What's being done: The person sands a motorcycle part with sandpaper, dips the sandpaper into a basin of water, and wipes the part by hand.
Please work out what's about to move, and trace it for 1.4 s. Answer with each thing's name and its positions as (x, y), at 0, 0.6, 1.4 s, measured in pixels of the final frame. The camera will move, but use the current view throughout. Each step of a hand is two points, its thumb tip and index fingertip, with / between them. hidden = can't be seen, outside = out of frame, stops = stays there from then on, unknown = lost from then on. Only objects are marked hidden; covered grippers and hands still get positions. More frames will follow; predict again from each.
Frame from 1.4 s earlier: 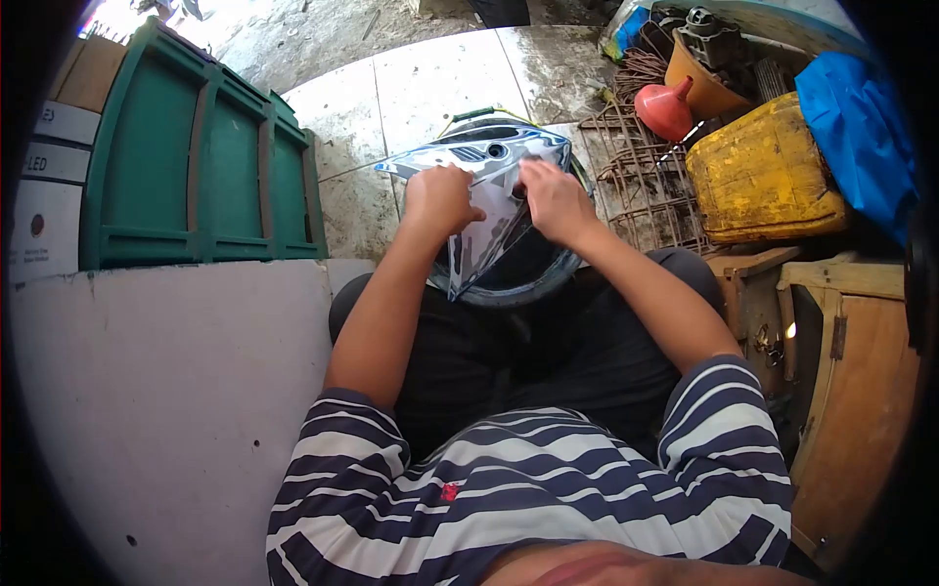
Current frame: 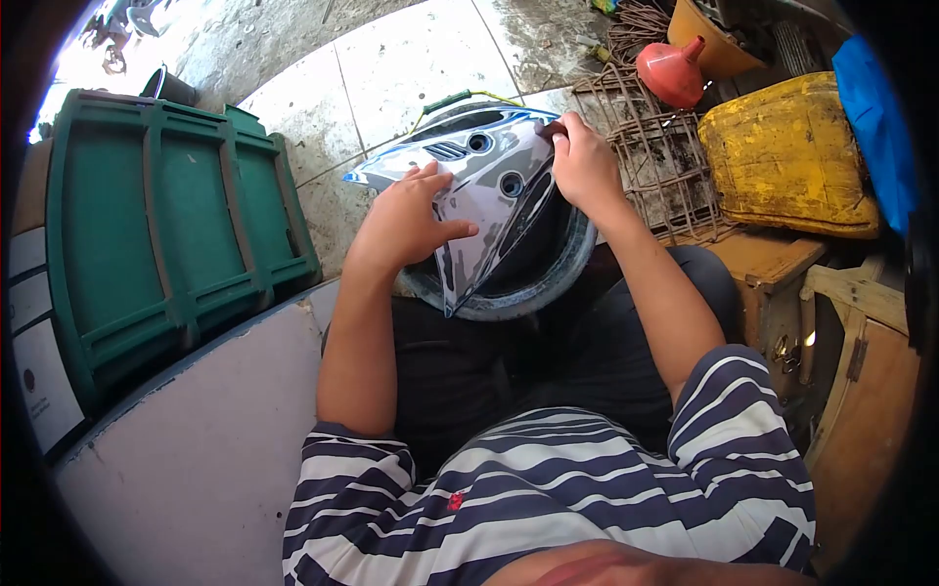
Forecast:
small dark piece of sandpaper: (553, 130) (541, 138) (529, 137)
right hand: (556, 142)/(551, 135) (550, 148)/(548, 145) (532, 145)/(535, 137)

